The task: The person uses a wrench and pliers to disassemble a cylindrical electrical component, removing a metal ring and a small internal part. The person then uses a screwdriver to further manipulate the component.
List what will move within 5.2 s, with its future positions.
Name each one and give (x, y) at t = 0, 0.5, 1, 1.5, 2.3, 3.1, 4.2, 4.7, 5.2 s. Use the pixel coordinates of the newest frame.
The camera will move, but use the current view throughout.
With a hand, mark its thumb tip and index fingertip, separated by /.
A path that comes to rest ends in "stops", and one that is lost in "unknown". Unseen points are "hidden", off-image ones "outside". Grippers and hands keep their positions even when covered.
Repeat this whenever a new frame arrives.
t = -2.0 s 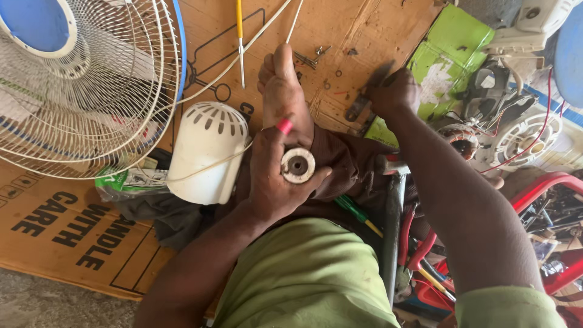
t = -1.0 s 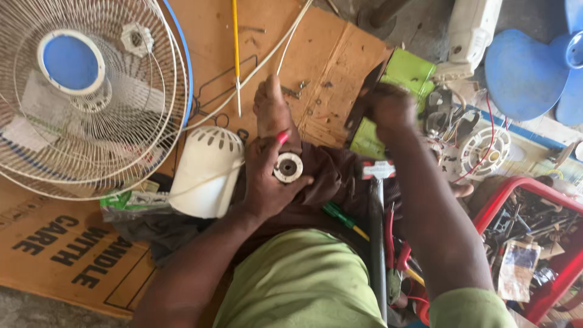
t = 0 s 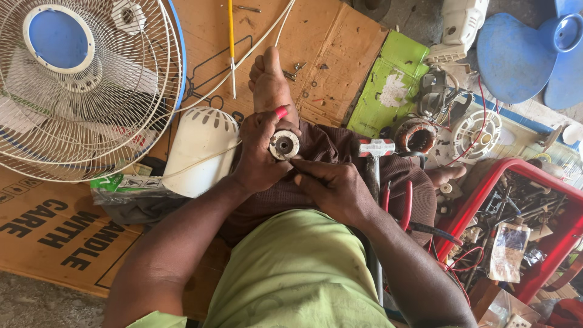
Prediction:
cylindrical motor rotor with white end: (284, 145) (288, 146) (290, 146) (287, 145) (289, 142) (296, 143) (296, 139) stops
flat dark metal wrench-like tool: (308, 175) (296, 176) (299, 179) (301, 185) (302, 187) (310, 190) (304, 178) (314, 177) (308, 175)
left hand: (290, 159)/(285, 108) (304, 149)/(283, 112) (304, 146)/(286, 112) (298, 141)/(282, 107) (301, 140)/(286, 106) (310, 142)/(291, 106) (318, 140)/(293, 102) (319, 139)/(295, 102) (318, 133)/(294, 97)
right hand: (300, 180)/(294, 161) (296, 182)/(290, 149) (298, 172)/(292, 152) (293, 165)/(286, 151) (298, 170)/(291, 151) (307, 171)/(298, 154) (303, 168)/(298, 148) (311, 161)/(301, 146) (305, 164)/(298, 146)

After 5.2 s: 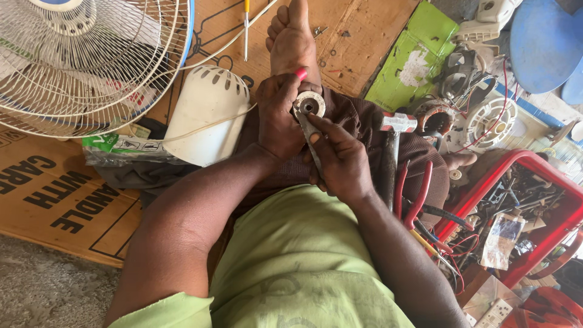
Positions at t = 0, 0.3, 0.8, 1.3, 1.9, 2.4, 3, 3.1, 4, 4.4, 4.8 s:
flat dark metal wrench-like tool: (315, 150) (309, 148) (323, 153) (316, 150) (313, 150) (323, 157) (317, 154) (316, 150) (335, 146) (330, 165) (333, 162)
left hand: (332, 105)/(310, 64) (336, 111)/(308, 62) (330, 112)/(310, 65) (329, 112)/(309, 66) (324, 102)/(311, 66) (332, 113)/(312, 71) (329, 105)/(311, 64) (332, 107)/(311, 64) (321, 131)/(306, 65) (321, 121)/(322, 65) (326, 126)/(328, 65)
right hand: (313, 138)/(307, 119) (309, 139)/(305, 118) (322, 135)/(311, 118) (315, 140)/(309, 122) (314, 136)/(305, 117) (323, 139)/(314, 121) (315, 134)/(308, 116) (314, 126)/(308, 110) (335, 133)/(335, 108) (326, 149)/(322, 128) (327, 145)/(320, 129)

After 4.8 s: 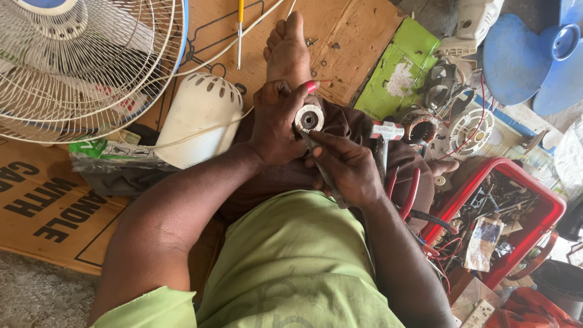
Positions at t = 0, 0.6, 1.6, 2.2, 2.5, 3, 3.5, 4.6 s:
cylindrical motor rotor with white end: (309, 119) (309, 116) (309, 118) (304, 116) (302, 118) (302, 119) (294, 115) (298, 113)
flat dark metal wrench-like tool: (323, 169) (311, 164) (323, 173) (307, 167) (311, 170) (320, 169) (313, 134) (312, 123)
left hand: (317, 134)/(319, 75) (320, 127)/(317, 67) (319, 129)/(316, 72) (318, 120)/(311, 61) (315, 121)/(307, 60) (314, 128)/(300, 73) (315, 129)/(297, 65) (323, 114)/(306, 70)
right hand: (318, 152)/(311, 136) (306, 142)/(301, 127) (315, 148)/(306, 136) (301, 140)/(293, 128) (306, 146)/(298, 132) (318, 145)/(313, 129) (319, 129)/(314, 126) (314, 114)/(314, 109)

